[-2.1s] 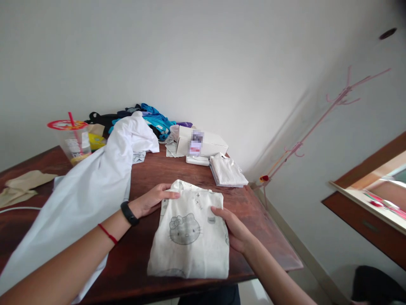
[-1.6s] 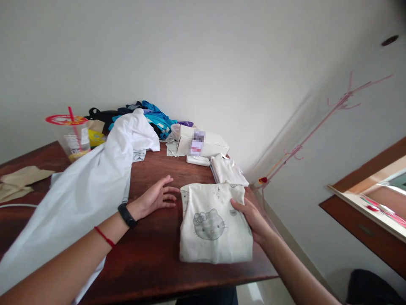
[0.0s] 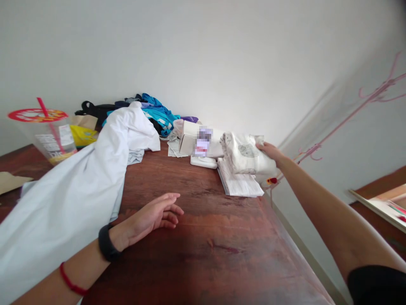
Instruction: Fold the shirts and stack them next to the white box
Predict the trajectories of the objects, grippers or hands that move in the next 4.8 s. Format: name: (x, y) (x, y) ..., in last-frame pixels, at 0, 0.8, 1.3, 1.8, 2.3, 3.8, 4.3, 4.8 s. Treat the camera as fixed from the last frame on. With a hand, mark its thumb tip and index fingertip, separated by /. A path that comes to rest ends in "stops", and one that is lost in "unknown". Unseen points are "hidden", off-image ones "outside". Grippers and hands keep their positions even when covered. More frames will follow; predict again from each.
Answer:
white collared button-up shirt: (73, 199) (73, 199) (73, 199) (73, 199) (73, 199) (73, 199) (81, 200) (70, 216)
left hand: (177, 197)/(180, 196) (177, 197)/(180, 196) (176, 198)/(180, 197) (176, 198)/(181, 199) (178, 201)/(182, 200) (146, 178)/(140, 164) (120, 164)/(106, 147) (117, 141)/(115, 141)

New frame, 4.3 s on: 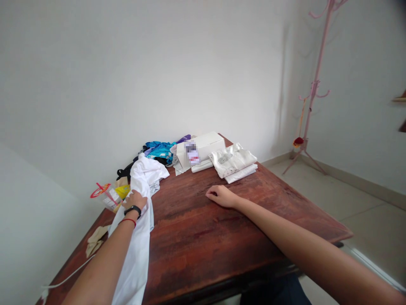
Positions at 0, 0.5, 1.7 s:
white collared button-up shirt: (136, 227) (132, 235) (206, 236)
left hand: (147, 197)/(136, 191) (137, 185)/(137, 185) (170, 201)/(171, 198)

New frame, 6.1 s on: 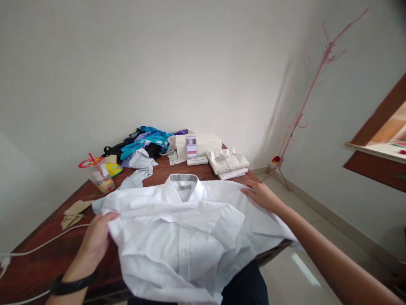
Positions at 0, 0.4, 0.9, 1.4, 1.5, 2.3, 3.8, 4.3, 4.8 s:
white collared button-up shirt: (189, 233) (202, 234) (201, 233) (202, 237) (202, 236) (192, 239) (191, 239) (196, 239) (198, 239)
left hand: (119, 209)/(122, 200) (182, 218)/(186, 196) (173, 216)/(177, 210) (195, 252)/(194, 228) (193, 250)/(189, 226) (153, 251)/(150, 243) unknown
right hand: (241, 189)/(242, 192) (229, 194)/(226, 187) (215, 195)/(212, 192) (220, 211)/(218, 200) (228, 217)/(223, 202) (234, 199)/(238, 199) (234, 183)/(232, 185) (242, 196)/(238, 199) (245, 206)/(247, 208)

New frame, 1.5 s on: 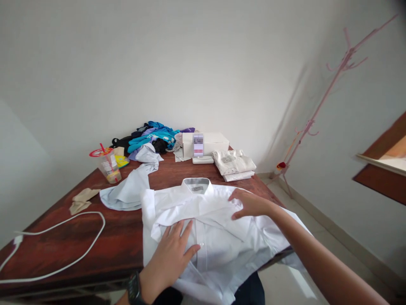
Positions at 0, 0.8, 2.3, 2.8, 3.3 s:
white collared button-up shirt: (206, 235) (198, 236) (197, 236) (200, 236) (201, 236)
left hand: (197, 246)/(193, 223) (157, 243)/(155, 235) unknown
right hand: (233, 218)/(229, 203) (243, 201)/(248, 201) (244, 184)/(241, 186) (250, 198)/(244, 201) (251, 209)/(252, 211)

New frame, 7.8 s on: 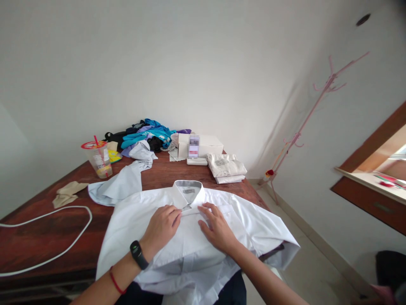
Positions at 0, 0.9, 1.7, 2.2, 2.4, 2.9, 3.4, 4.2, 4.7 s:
white collared button-up shirt: (189, 237) (189, 237) (189, 235) (187, 233) (186, 231) (189, 229) (187, 227) (189, 230) (188, 230)
left hand: (180, 214)/(183, 214) (172, 202)/(169, 194) (196, 206)/(204, 205) (193, 206)/(204, 203) (190, 206)/(203, 203) (189, 208)/(200, 214) (195, 207)/(203, 206) (195, 203)/(203, 197) (195, 208)/(200, 192)
right hand: (202, 222)/(198, 208) (202, 223)/(197, 210) (205, 219)/(200, 209) (204, 219)/(199, 215) (204, 219)/(199, 216) (203, 220)/(198, 218) (203, 220)/(199, 219) (200, 223)/(196, 208) (204, 220)/(203, 206)

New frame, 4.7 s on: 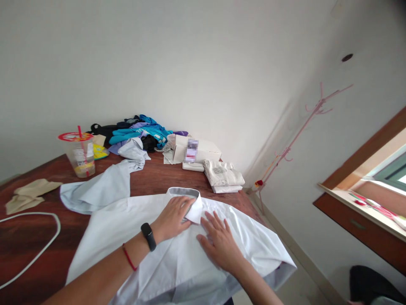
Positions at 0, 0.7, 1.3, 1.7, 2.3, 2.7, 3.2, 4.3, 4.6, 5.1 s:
white collared button-up shirt: (183, 247) (184, 247) (184, 249) (183, 252) (185, 256) (185, 256) (186, 257) (178, 249) (174, 250) (162, 253)
left hand: (191, 220)/(198, 202) (195, 217)/(196, 206) (199, 240)/(207, 215) (194, 276)/(207, 243) (194, 274)/(207, 247) (194, 274)/(208, 247) (194, 276)/(206, 247) (172, 191)/(155, 183) (163, 187)/(162, 195) (144, 201)/(140, 196)
right hand: (201, 235)/(200, 218) (232, 220)/(231, 224) (207, 247)/(204, 221) (217, 240)/(212, 221) unknown

